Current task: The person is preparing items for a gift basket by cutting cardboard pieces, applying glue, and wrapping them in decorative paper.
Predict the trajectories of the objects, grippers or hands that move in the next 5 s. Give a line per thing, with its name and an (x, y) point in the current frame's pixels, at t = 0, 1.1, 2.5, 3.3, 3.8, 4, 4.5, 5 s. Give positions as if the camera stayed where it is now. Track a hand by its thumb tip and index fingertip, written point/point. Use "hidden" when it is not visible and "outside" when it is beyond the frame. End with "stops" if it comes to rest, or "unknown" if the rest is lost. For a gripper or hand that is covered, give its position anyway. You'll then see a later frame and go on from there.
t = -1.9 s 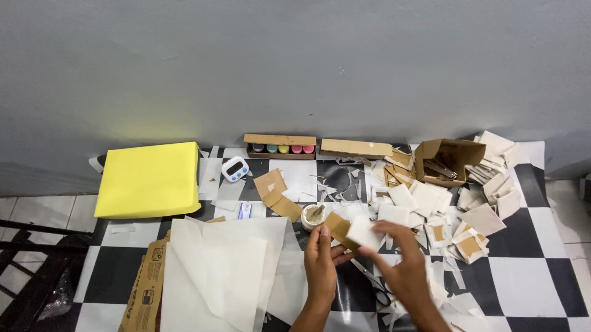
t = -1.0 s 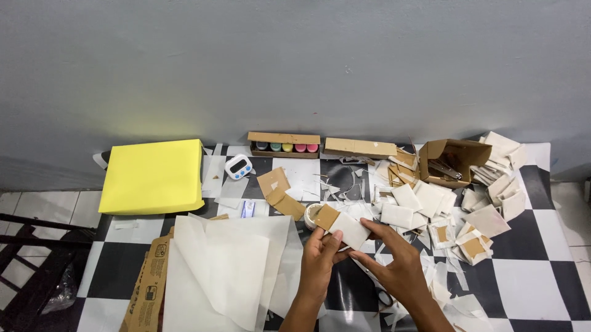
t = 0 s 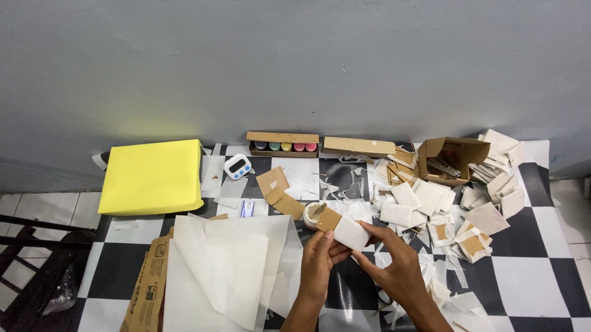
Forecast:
white paper-wrapped square: (351, 234) (341, 234) (333, 258) (338, 265) (338, 264) (337, 263) (334, 250) (365, 229)
brown cardboard strip: (329, 219) (324, 217) (338, 236) (346, 243) (346, 242) (345, 241) (369, 216) (379, 213)
black-handled scissors: (374, 284) (374, 284) (369, 276) (363, 280) (362, 276) (363, 274) (395, 245) (407, 247)
left hand: (330, 233)/(340, 226) (338, 237)/(334, 243) (328, 257)/(336, 255) (334, 266)/(326, 274) (331, 266)/(322, 272) (331, 264)/(323, 270) (331, 249)/(328, 257) (404, 236)/(405, 241)
right hand: (355, 255)/(361, 224) (358, 272)/(366, 241) (394, 287)/(376, 258) (389, 288)/(366, 258) (387, 286)/(366, 259) (385, 281)/(364, 258) (402, 254)/(389, 235) (403, 261)/(391, 242)

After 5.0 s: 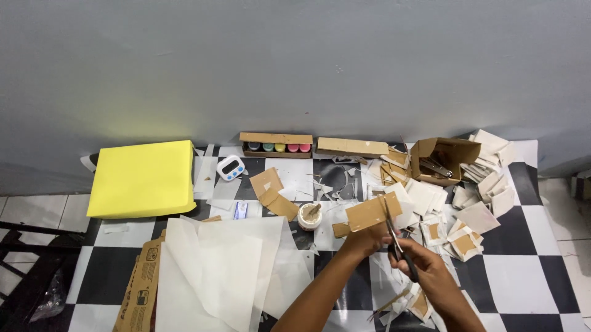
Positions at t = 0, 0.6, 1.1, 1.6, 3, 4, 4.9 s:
white paper-wrapped square: (362, 226) (397, 201) stops
brown cardboard strip: (372, 212) (353, 207) (335, 215) (329, 218) (326, 218) (312, 220) (278, 233)
black-handled scissors: (397, 245) (377, 246) (361, 253) (355, 256) (357, 253) (366, 244) (360, 255)
left hand: (397, 235)/(398, 239) (353, 214)/(351, 214) (335, 214)/(337, 221) (328, 217)/(329, 208) (329, 217)/(331, 226) (306, 223)/(325, 225) (273, 239)/(283, 223)
right hand: (395, 259)/(383, 241) (369, 262)/(365, 239) (356, 268)/(349, 246) (349, 271)/(343, 251) (350, 272)/(348, 244) (358, 260)/(360, 236) (360, 271)/(361, 248)

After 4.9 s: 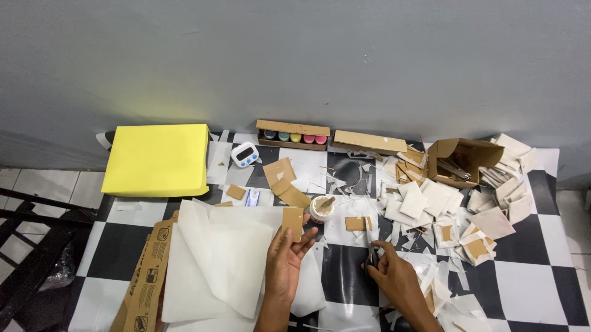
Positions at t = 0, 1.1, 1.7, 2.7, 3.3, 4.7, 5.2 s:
brown cardboard strip: (293, 224) (328, 228) (333, 227) (337, 230) (343, 235) (302, 234) (308, 233)
black-handled scissors: (371, 254) (361, 267) (360, 264) (359, 265) (364, 264) hidden hidden
left hand: (288, 230)/(297, 215) (336, 230)/(340, 236) (343, 230)/(346, 227) (347, 233)/(351, 235) (354, 238)/(356, 238) (296, 230)/(312, 219) (295, 224)/(320, 222)
right hand: (370, 269)/(372, 246) (353, 289)/(343, 259) (353, 287)/(342, 254) (347, 284)/(346, 252) (350, 279)/(353, 252) (345, 229)/(345, 211) (331, 206)/(334, 204)

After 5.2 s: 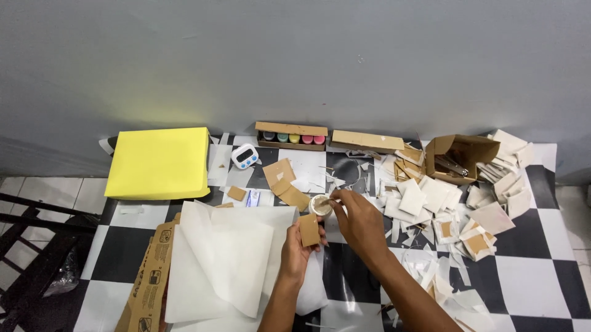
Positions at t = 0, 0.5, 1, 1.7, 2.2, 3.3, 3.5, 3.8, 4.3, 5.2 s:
brown cardboard strip: (309, 230) (314, 232) (324, 227) (338, 225) (341, 229) (342, 228) (340, 226) (340, 224) (326, 218) (324, 216)
glue applicator stick: (327, 201) (324, 204) (358, 203) (380, 224) (382, 216) (379, 215) (375, 225) (376, 223) (378, 224) (378, 218)
left hand: (296, 222)/(321, 219) (302, 223)/(321, 220) (311, 223)/(326, 214) (324, 223)/(337, 217) (328, 226)/(340, 222) (327, 226)/(340, 219) (326, 223)/(337, 216) (326, 222)/(340, 208) (324, 227)/(325, 198) (321, 225)/(320, 198)
right hand: (331, 202)/(334, 200) (329, 202)/(330, 201) (384, 203)/(384, 200) (410, 224)/(408, 219) (415, 219)/(415, 212) (409, 217)/(409, 210) (403, 224)/(403, 219) (406, 222)/(406, 215) (409, 228)/(409, 222) (405, 230)/(409, 224)

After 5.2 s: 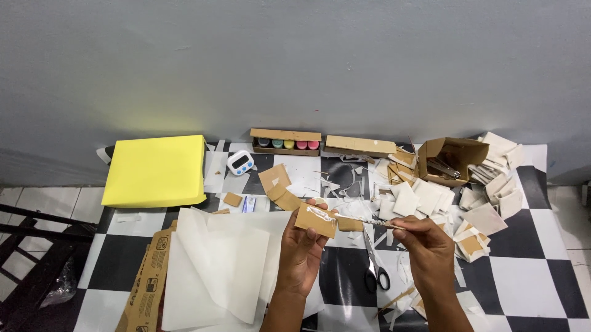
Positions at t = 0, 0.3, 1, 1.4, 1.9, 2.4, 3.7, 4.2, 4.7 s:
brown cardboard strip: (316, 220) (315, 220) (316, 220) (315, 220) (313, 221) (318, 223) (327, 228) (331, 232) (334, 247)
glue applicator stick: (369, 221) (361, 233) (354, 227) (355, 229) (359, 229) (355, 235) (352, 236) (357, 235) (363, 241)
left hand: (312, 230)/(312, 203) (310, 229)/(310, 204) (309, 229)/(311, 202) (310, 230)/(311, 202) (307, 230)/(310, 203) (311, 233)/(314, 204) (323, 240)/(319, 210) (325, 243)/(329, 211) (315, 251)/(335, 229)
right hand: (396, 233)/(400, 227) (389, 246)/(391, 239) (386, 246)/(387, 238) (388, 250)/(391, 241) (387, 249)/(389, 241) (383, 253)/(385, 246) (379, 254)/(383, 245) (387, 249)/(390, 243) (391, 238)/(390, 231)

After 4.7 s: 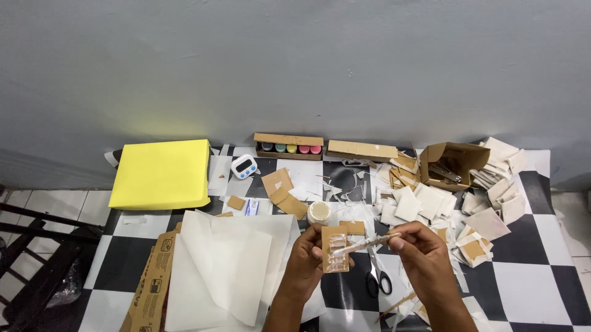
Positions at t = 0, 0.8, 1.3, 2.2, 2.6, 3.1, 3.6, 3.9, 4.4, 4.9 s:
brown cardboard strip: (335, 249) (339, 252) (338, 252) (347, 256) (345, 255) (344, 254) (346, 258) (342, 257) stops
glue applicator stick: (364, 244) (361, 246) (364, 249) (367, 239) (367, 239) (369, 238) (366, 238) (367, 236) (364, 238) (368, 233)
left hand: (316, 252)/(336, 232) (321, 257)/(340, 244) (320, 256)/(337, 243) (333, 260)/(347, 246) (331, 259)/(347, 245) (329, 258)/(339, 246) (335, 261)/(342, 250) (331, 260)/(339, 251) (330, 259)/(339, 247) (329, 260)/(334, 251)

